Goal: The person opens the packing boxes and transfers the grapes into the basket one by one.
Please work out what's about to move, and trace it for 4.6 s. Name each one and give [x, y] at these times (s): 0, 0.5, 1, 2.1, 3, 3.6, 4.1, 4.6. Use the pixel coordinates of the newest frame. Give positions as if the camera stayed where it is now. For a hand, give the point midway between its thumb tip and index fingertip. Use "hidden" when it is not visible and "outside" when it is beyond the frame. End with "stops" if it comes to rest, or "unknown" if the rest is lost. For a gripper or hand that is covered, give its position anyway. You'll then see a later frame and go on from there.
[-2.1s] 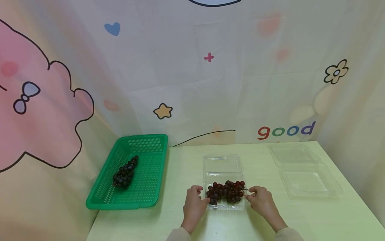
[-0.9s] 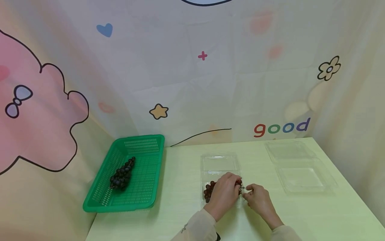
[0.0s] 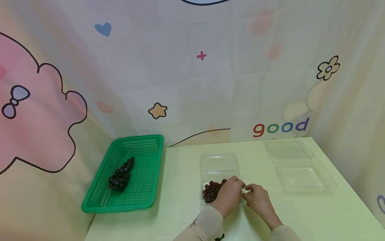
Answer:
bunch of red grapes: [220, 191] [220, 191] [220, 191] [219, 191] [223, 191] [228, 187] [231, 183] [231, 178]
left hand: [240, 185] [241, 185] [240, 185] [239, 181] [236, 175] [234, 169] [232, 162] [233, 157]

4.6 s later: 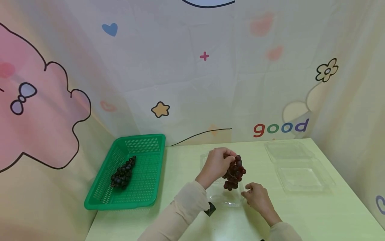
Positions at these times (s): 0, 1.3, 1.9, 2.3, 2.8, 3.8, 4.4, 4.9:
bunch of red grapes: [234, 172] [232, 157] [232, 155] [229, 156] [220, 156] [196, 157] [180, 158] [163, 157]
left hand: [234, 155] [233, 139] [234, 137] [230, 137] [221, 138] [197, 138] [180, 138] [162, 138]

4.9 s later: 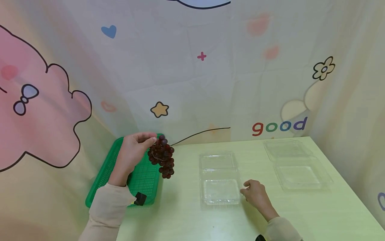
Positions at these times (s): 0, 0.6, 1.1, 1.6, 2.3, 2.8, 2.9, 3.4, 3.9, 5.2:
bunch of red grapes: [162, 156] [145, 158] [137, 159] [128, 165] [123, 172] [125, 176] [124, 177] [125, 179] [126, 181] [130, 178]
left hand: [161, 137] [145, 138] [136, 139] [128, 144] [124, 153] [126, 158] [126, 159] [127, 162] [127, 164] [132, 160]

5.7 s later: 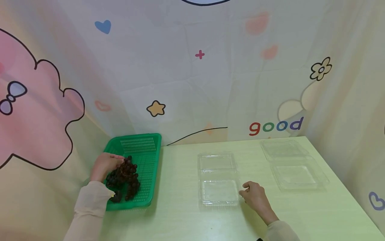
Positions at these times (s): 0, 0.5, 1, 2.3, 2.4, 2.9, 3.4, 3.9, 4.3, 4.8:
bunch of red grapes: [127, 177] [129, 175] [131, 173] [136, 167] [136, 167] [136, 169] stops
left hand: [131, 157] [134, 156] [137, 152] [142, 151] [142, 151] [142, 152] [143, 152] [142, 148] [141, 145] [141, 143]

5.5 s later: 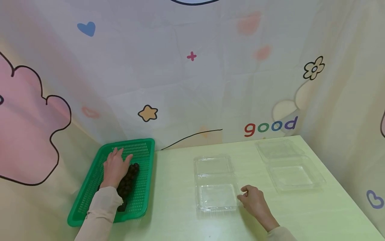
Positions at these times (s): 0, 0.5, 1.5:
left hand: [134, 150] [135, 151] [142, 154]

